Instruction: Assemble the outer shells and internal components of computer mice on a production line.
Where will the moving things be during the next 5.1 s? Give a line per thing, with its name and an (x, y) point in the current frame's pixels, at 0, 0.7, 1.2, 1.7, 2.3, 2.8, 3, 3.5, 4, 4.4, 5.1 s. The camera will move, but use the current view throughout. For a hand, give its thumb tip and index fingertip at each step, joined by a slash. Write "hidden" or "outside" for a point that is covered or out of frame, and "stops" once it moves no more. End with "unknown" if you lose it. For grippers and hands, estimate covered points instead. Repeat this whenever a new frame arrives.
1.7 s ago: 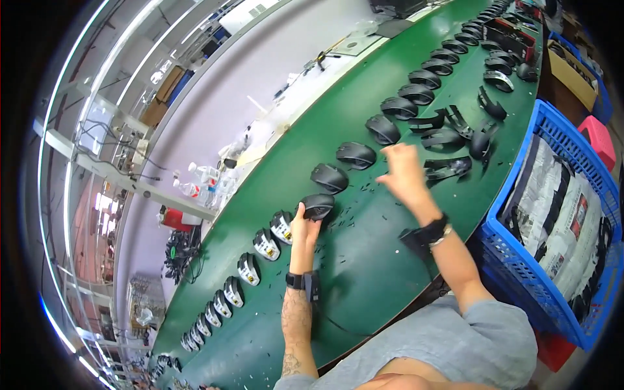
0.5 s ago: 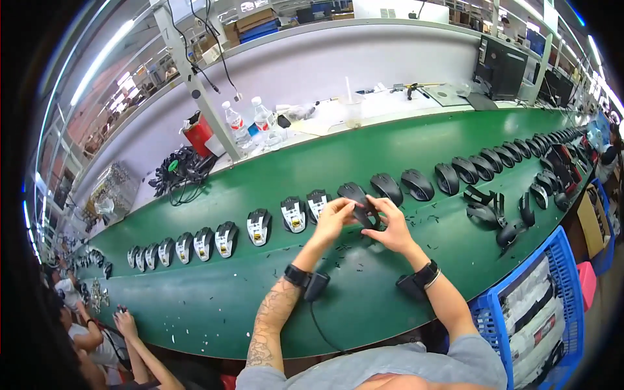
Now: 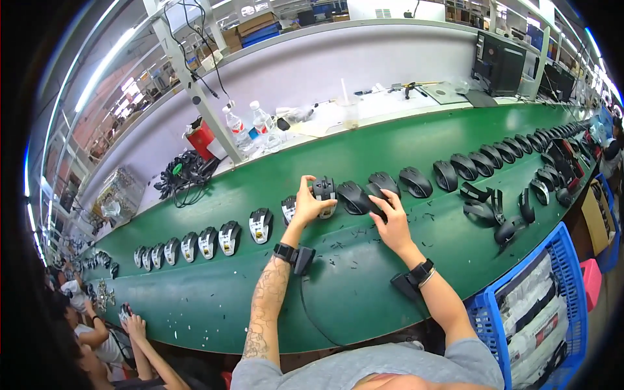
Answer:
mouse body with white inner frame: (324, 197) (342, 218) (337, 219) (337, 222) (338, 204) (347, 206) stops
mouse body with white inner frame: (290, 210) (290, 210) (290, 210) (290, 210) (290, 210) (290, 210) (290, 210) (311, 200) (311, 205) (322, 220) (328, 243)
black mouse top shell: (378, 201) (351, 216) (340, 214) (340, 218) (339, 201) (348, 205) stops
black mouse top shell: (479, 213) (479, 213) (479, 213) (479, 213) (476, 209) (408, 194) (371, 211) (373, 212) (370, 216) (350, 221) (335, 235)
left hand: (334, 200)/(312, 183) (336, 213)/(339, 207) (345, 217)/(334, 203) (313, 205)/(332, 205) (327, 192)/(333, 192) (348, 203)/(340, 191) (349, 203)/(357, 203) (329, 198)/(305, 189) (322, 202)/(289, 192) (316, 206)/(320, 208) (331, 226)/(331, 224)
right hand: (371, 216)/(373, 195) (350, 233)/(359, 209) (365, 216)/(358, 220) (359, 216)/(356, 220) (471, 211)/(480, 199) (402, 210)/(410, 188) (364, 227)/(371, 197) (364, 225)/(367, 200) (363, 226)/(364, 204) (349, 238)/(359, 207) (347, 247)/(352, 224)

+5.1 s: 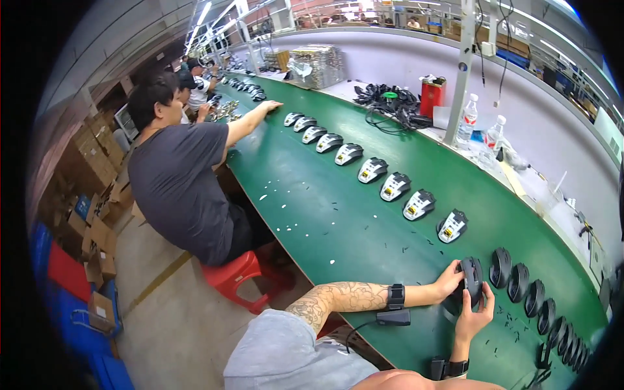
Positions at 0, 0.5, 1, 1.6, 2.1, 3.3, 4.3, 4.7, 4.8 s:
mouse body with white inner frame: (469, 280) (473, 280) (468, 271) (465, 273) (480, 276) (481, 255) (493, 259) stops
black mouse top shell: (473, 278) (476, 279) (471, 269) (467, 271) (482, 273) (482, 256) (493, 259) stops
black mouse top shell: (543, 355) (543, 355) (543, 355) (543, 355) (543, 355) (545, 346) (511, 284) (501, 288) (501, 289)
left hand: (470, 266)/(469, 264) (468, 265)/(470, 262) (475, 279)/(471, 254) (477, 274)/(474, 257) (485, 252)/(489, 263) (486, 251)/(489, 232) (503, 276)/(497, 279) stops
right hand: (466, 294)/(485, 283) (467, 294)/(487, 279) (475, 291)/(490, 274) (481, 291)/(475, 293) (495, 289)/(484, 295) (538, 358)/(551, 358) (511, 299)/(527, 281) (493, 297)/(518, 281) (489, 299)/(516, 282)

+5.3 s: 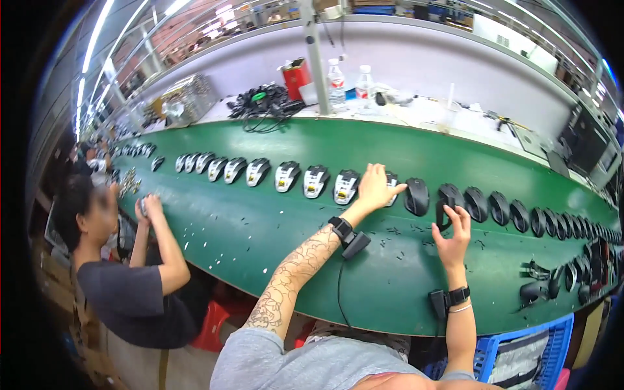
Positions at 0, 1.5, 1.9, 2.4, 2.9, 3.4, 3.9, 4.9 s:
mouse body with white inner frame: (388, 187) (405, 217) (404, 213) (401, 219) (393, 202) (407, 194) (428, 193) (428, 193)
mouse body with white inner frame: (346, 186) (346, 186) (346, 186) (346, 186) (346, 186) (346, 186) (346, 186) (376, 188)
black mouse top shell: (445, 215) (408, 218) (406, 210) (402, 217) (395, 200) (408, 194) (428, 193) (428, 193)
black mouse top shell: (535, 271) (535, 271) (535, 271) (535, 271) (535, 271) (529, 263) (440, 216) (436, 213)
left hand: (402, 187)/(380, 167) (410, 223)/(400, 205) (405, 216)/(402, 198) (375, 196)/(391, 203) (382, 189)/(378, 187) (394, 186)/(390, 168) (425, 213)/(425, 210) (381, 193)/(362, 170)
right hand: (436, 225)/(445, 207) (402, 235)/(419, 212) (420, 225)/(413, 229) (411, 223)/(408, 231) (511, 243)/(523, 235) (517, 246)/(525, 240) (431, 222)/(443, 210) (431, 227)/(437, 210)

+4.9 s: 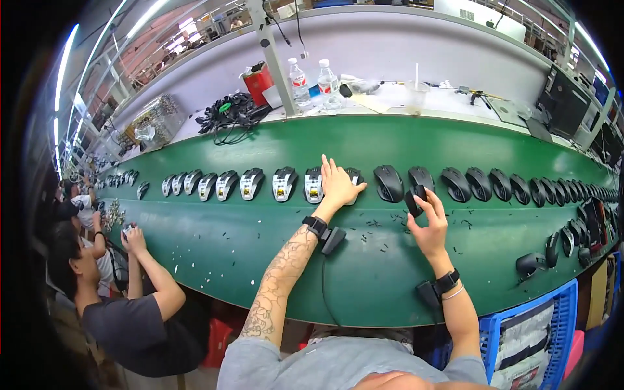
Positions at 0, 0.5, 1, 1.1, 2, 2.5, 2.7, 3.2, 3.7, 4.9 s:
mouse body with white inner frame: (352, 182) (383, 199) (391, 210) (392, 210) (384, 203) (387, 210) (388, 210) (400, 212) (384, 187) (397, 180)
black mouse top shell: (415, 200) (417, 200) (397, 208) (397, 209) (386, 200) (389, 207) (390, 208) (401, 209) (386, 187) (397, 180)
black mouse top shell: (529, 264) (529, 264) (529, 264) (529, 264) (529, 264) (529, 264) (529, 264) (529, 264) (539, 269) (469, 227)
left hand: (360, 186)/(338, 166) (378, 182)/(377, 185) (375, 191)/(387, 194) (376, 192)/(387, 195) (393, 203)/(380, 190) (392, 206)/(381, 193) (382, 196)/(383, 194) (388, 198)/(397, 202) (380, 175)/(375, 175) (434, 204)/(430, 197)
right hand: (413, 215)/(417, 197) (410, 215)/(420, 192) (393, 225)/(408, 202) (393, 225)/(408, 202) (412, 211)/(409, 205) (413, 214)/(410, 223) (413, 213)/(409, 222) (424, 204)/(421, 220) (538, 247)/(550, 248) (524, 212)/(532, 204)

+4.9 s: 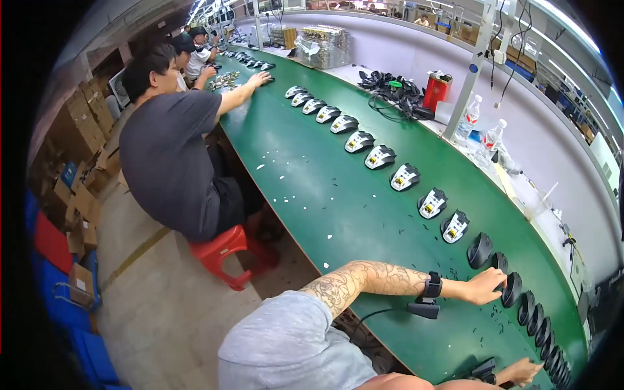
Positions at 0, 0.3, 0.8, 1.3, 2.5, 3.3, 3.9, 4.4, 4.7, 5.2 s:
mouse body with white inner frame: (454, 226) (454, 226) (454, 226) (461, 227) (493, 276) (502, 273) (507, 285) (492, 250) (509, 257) (534, 262)
black mouse top shell: (511, 335) (509, 295) (499, 283) (501, 280) (509, 281) (515, 275) (517, 287) (498, 252) (513, 259) (534, 262)
black mouse top shell: hidden (506, 383) (506, 383) (506, 383) (506, 383) (506, 383) (506, 383) (501, 384) (525, 314) (482, 271)
left hand: (499, 297)/(501, 289) (514, 286)/(510, 288) (494, 272)/(494, 272) (490, 256)/(484, 240) (479, 247)/(482, 258) (478, 274)/(482, 252) (476, 255)/(475, 266) (473, 232)/(463, 219) (480, 247)/(481, 235) (480, 247)/(481, 248)
right hand: (534, 355)/(543, 354) (506, 294)/(523, 283) (480, 294)/(500, 282) (485, 291)/(508, 278) (465, 286)/(493, 279) (479, 287)/(476, 283) (485, 283)/(478, 285) (504, 374)/(510, 376) (517, 322)/(523, 311) (478, 290)/(495, 277)

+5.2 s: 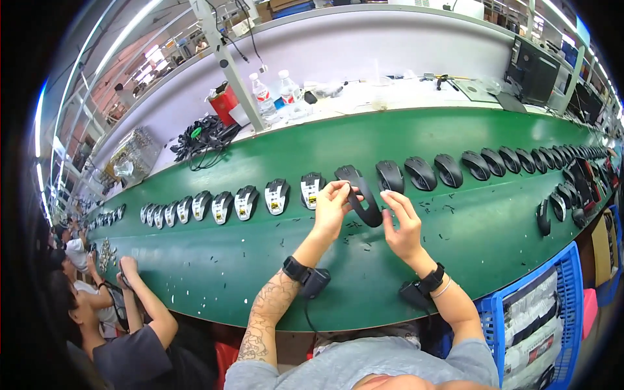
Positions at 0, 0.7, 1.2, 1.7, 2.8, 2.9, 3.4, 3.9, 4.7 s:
mouse body with white inner frame: (312, 190) (316, 184) (340, 194) (363, 208) (357, 211) (363, 210) (370, 209) (329, 178) (353, 191)
black mouse top shell: (365, 204) (378, 203) (382, 201) (368, 206) (359, 206) (364, 205) (371, 205) (332, 179) (353, 191)
left hand: (348, 186)/(351, 185) (327, 186)/(301, 173) (331, 180)/(340, 180) (346, 194)/(357, 192) (335, 192)/(349, 197) (338, 191)/(355, 198) (355, 199)/(363, 201) (315, 164)/(310, 157) (409, 315)/(425, 281)
right hand: (381, 217)/(381, 195) (379, 213)/(382, 197) (376, 216)/(386, 186) (369, 224)/(378, 196) (385, 206)/(381, 214) (389, 203)/(383, 212) (389, 199)/(385, 211) (501, 298)/(504, 285) unknown

